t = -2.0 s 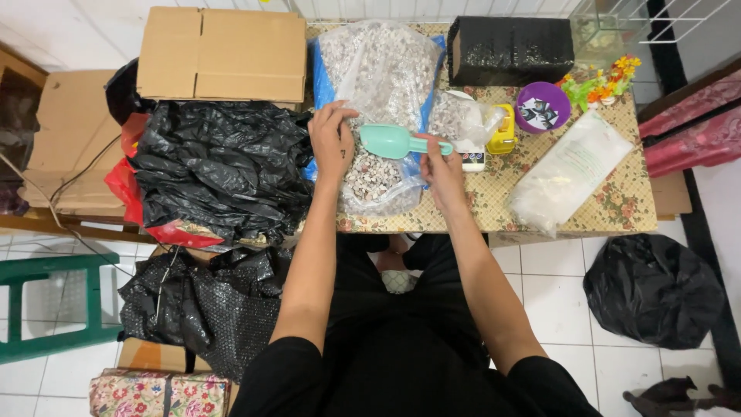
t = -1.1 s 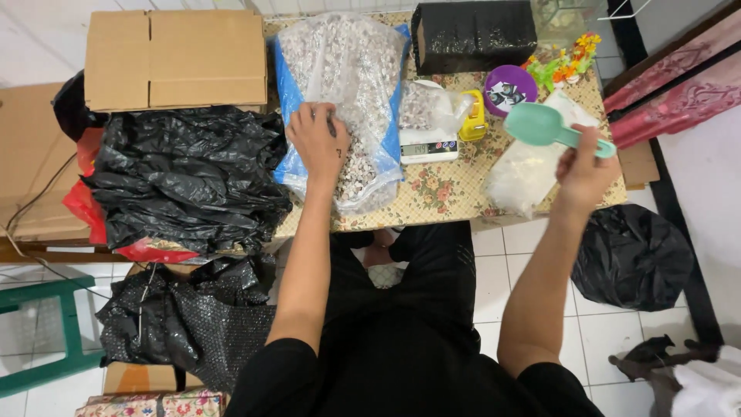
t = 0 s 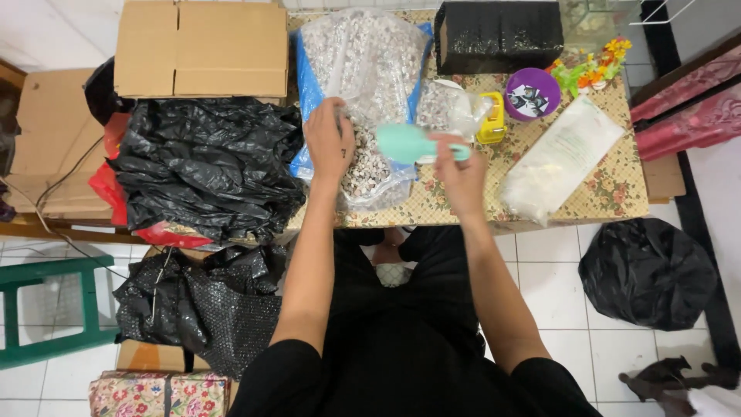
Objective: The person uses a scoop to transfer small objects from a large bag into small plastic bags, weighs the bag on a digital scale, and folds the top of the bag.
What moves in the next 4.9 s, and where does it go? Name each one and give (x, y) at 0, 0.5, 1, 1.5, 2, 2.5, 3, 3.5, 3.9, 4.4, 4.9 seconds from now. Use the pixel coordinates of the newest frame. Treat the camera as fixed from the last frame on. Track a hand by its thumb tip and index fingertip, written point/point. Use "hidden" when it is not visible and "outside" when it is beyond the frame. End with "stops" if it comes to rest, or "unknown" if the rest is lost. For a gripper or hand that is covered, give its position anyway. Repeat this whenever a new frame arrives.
mint green plastic scoop: (417, 145) (390, 144) (359, 93) (338, 55) outside outside outside stops
small clear plastic bag of pebbles: (449, 109) (449, 109) (449, 109) (449, 109) (449, 109) (449, 109) (449, 109) (449, 109) (448, 110) (400, 108) (371, 83)
left hand: (341, 117)/(344, 106) (380, 138)/(368, 111) (381, 104)/(348, 72) (321, 48)/(321, 21) (268, 20)/outside (267, 51)/(277, 45) (312, 88)/(321, 80) (400, 109)/(408, 101) (467, 134)/(453, 84) (384, 117)/(389, 102) (349, 106)/(334, 64)
right hand: (440, 144)/(430, 139) (425, 122)/(410, 127) (386, 97)/(381, 75) (315, 89)/(338, 17) (277, 25)/outside (278, 17)/outside (346, 62)/(347, 25) (467, 114)/(482, 75) (455, 79)/(448, 57) (416, 136)/(422, 101) (364, 109)/(375, 94)

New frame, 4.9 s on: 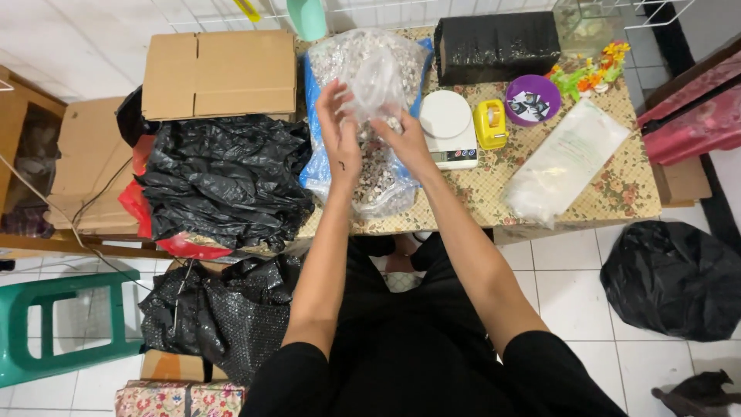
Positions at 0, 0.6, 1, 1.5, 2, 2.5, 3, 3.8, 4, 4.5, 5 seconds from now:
small clear plastic bag of pebbles: (375, 98) (374, 112) (363, 109) (360, 104) (369, 108) (363, 111) (366, 124) (369, 114) stops
left hand: (352, 119)/(337, 81) (369, 81)/(375, 79) (340, 68)/(345, 69) (323, 51)/(319, 70) (372, 89)/(376, 101) (367, 82)/(350, 44) (375, 89)/(382, 93) (300, 36)/(315, 45) (371, 118)/(353, 94) (365, 128)/(376, 126) (353, 116)/(367, 130)
right hand: (367, 121)/(378, 107) (365, 131)/(369, 116) (366, 126)/(368, 118) (365, 129)/(367, 114) (367, 129)/(364, 117) (364, 130)/(362, 121) (359, 143)/(357, 133) (363, 133)/(360, 155) (372, 126)/(365, 130) (377, 109)/(383, 107) (404, 102)/(384, 100)

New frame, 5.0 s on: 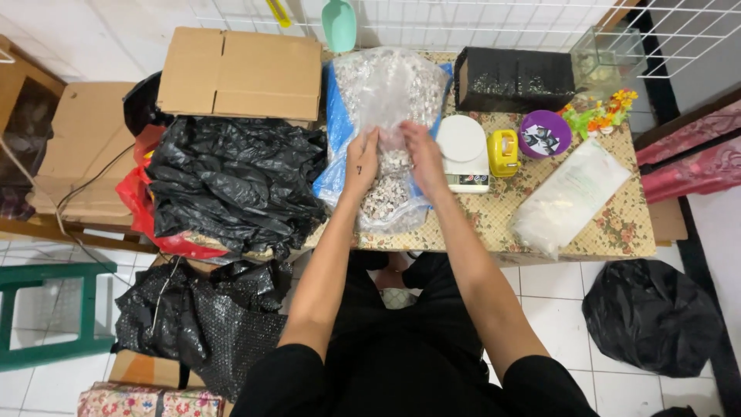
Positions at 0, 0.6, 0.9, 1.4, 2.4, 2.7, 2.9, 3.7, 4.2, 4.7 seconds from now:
small clear plastic bag of pebbles: (388, 127) (395, 132) (394, 131) (399, 138) (395, 140) (394, 141) (395, 141) (382, 145) (373, 146) (368, 141)
left hand: (374, 133)/(385, 147) (404, 148)/(400, 153) (402, 149)/(404, 164) (390, 117)/(394, 114) (383, 116)/(378, 105) (378, 115)/(369, 99) (379, 123)/(367, 100) (363, 119)/(359, 105) (352, 124)/(352, 115) (352, 123)/(353, 119)
right hand: (424, 124)/(403, 119) (409, 114)/(410, 112) (437, 93)/(430, 88) (427, 113)/(424, 97) (422, 124)/(427, 99) (430, 114)/(431, 107) (428, 117)/(429, 108) (410, 126)/(412, 122) (404, 118)/(405, 112) (392, 132)/(396, 106)

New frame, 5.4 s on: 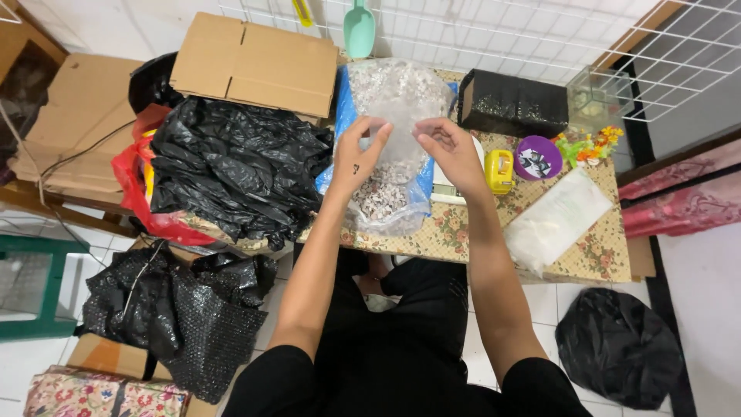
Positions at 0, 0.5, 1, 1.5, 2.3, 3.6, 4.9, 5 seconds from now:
small clear plastic bag of pebbles: (399, 141) (407, 144) (412, 145) (409, 137) (414, 153) (425, 168) (411, 159) (410, 161)
left hand: (392, 126)/(392, 126) (397, 116)/(397, 112) (395, 112)/(397, 109) (428, 181)/(416, 139) (423, 178)/(425, 180) (419, 177)/(430, 189) (407, 156)/(408, 147) (395, 150)/(401, 143)
right hand: (415, 137)/(416, 124) (435, 117)/(436, 112) (443, 127)/(457, 91) (415, 129)/(408, 128) (435, 119)/(415, 124) (438, 120)/(434, 108) (436, 150)/(429, 149) (435, 160)/(430, 166)

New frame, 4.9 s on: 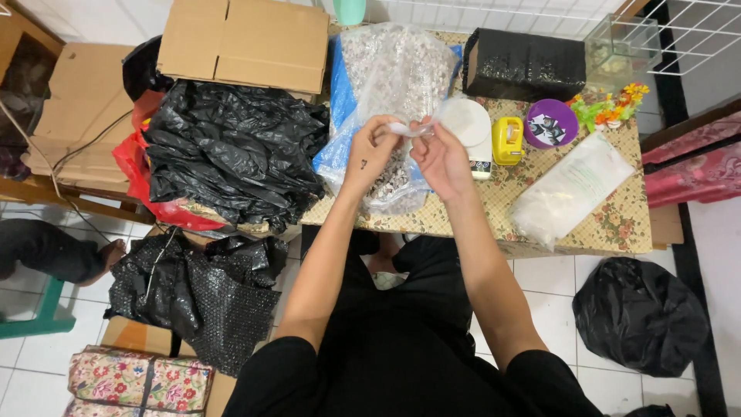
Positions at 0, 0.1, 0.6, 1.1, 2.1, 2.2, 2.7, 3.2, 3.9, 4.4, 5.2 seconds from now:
left hand: (402, 131)/(402, 122) (389, 125)/(396, 117) (402, 130)/(398, 102) (390, 126)/(404, 95) (386, 130)/(394, 124) (390, 130)/(396, 124) (391, 132)/(392, 126) (399, 136)/(400, 132) (397, 131)/(400, 126) (394, 134)/(394, 128) (391, 136)/(392, 130)
right hand: (433, 123)/(425, 123) (433, 134)/(427, 141) (433, 127)/(420, 118) (420, 132)/(422, 124) (403, 124)/(411, 125) (405, 123)/(412, 120) (398, 121)/(408, 118) (401, 121)/(412, 115) (405, 126)/(425, 108) (410, 126)/(413, 128) (401, 120)/(405, 122)

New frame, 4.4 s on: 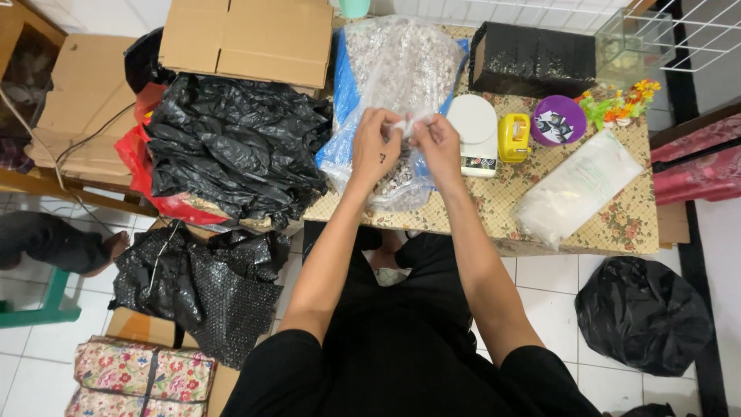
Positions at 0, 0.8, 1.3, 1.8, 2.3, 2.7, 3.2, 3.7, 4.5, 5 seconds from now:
small clear plastic bag of pebbles: (405, 130) (399, 131) (402, 134) (399, 144) (405, 137) (429, 115) (415, 117) (413, 118) (408, 120) (401, 118)
left hand: (399, 131)/(399, 125) (396, 133)/(397, 127) (396, 139)/(399, 121) (389, 127)/(398, 114) (403, 127)/(412, 112) (416, 123)/(415, 91) (419, 111)/(411, 92) (407, 119)/(408, 107) (401, 131)/(398, 120) (398, 121)/(391, 124)
right hand: (415, 124)/(418, 125) (406, 117)/(410, 119) (409, 123)/(426, 104) (413, 159)/(397, 126) (401, 139)/(405, 127) (434, 116)/(425, 113) (429, 115)/(433, 114) (407, 148)/(424, 104) (420, 125)/(428, 117) (406, 139)/(418, 129)

